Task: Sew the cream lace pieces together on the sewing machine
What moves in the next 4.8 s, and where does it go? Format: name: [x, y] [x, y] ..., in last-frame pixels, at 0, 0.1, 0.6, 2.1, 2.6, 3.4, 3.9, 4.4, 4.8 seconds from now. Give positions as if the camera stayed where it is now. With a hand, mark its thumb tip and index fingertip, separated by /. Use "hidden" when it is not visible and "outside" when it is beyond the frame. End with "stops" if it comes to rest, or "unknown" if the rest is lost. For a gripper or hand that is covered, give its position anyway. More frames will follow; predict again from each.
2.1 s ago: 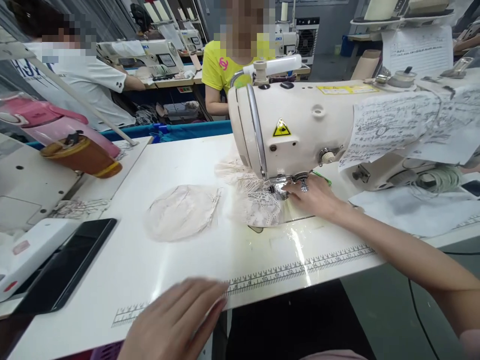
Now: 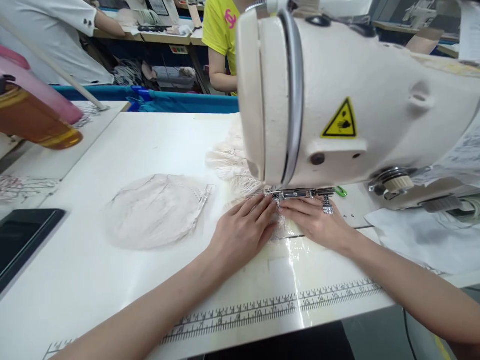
cream lace piece: [263, 212] [261, 212] [257, 207] [259, 236] [264, 236] [263, 241] [261, 242] stops
left hand: [275, 222]/[276, 204] [275, 222]/[276, 204] [275, 225]/[276, 206] [264, 216]/[267, 198] [273, 219]/[269, 194] [275, 228]/[274, 201] stops
right hand: [299, 211]/[280, 211] [298, 211]/[279, 212] [294, 215]/[277, 216] [293, 218]/[281, 225] [294, 213]/[283, 219] stops

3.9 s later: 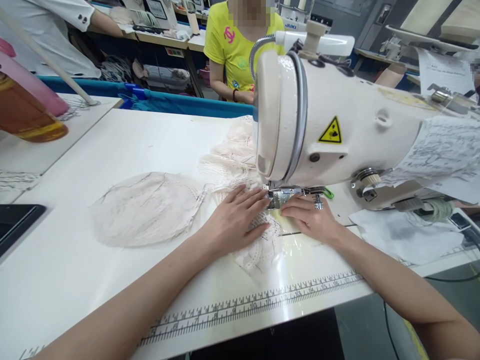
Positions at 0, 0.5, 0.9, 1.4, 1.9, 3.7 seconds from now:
cream lace piece: [258, 238] [256, 239] [257, 240] [257, 238] [253, 235] [251, 223]
left hand: [270, 225]/[271, 200] [270, 224]/[271, 201] [271, 223]/[272, 201] [271, 223]/[273, 201] [259, 198]/[261, 195] outside

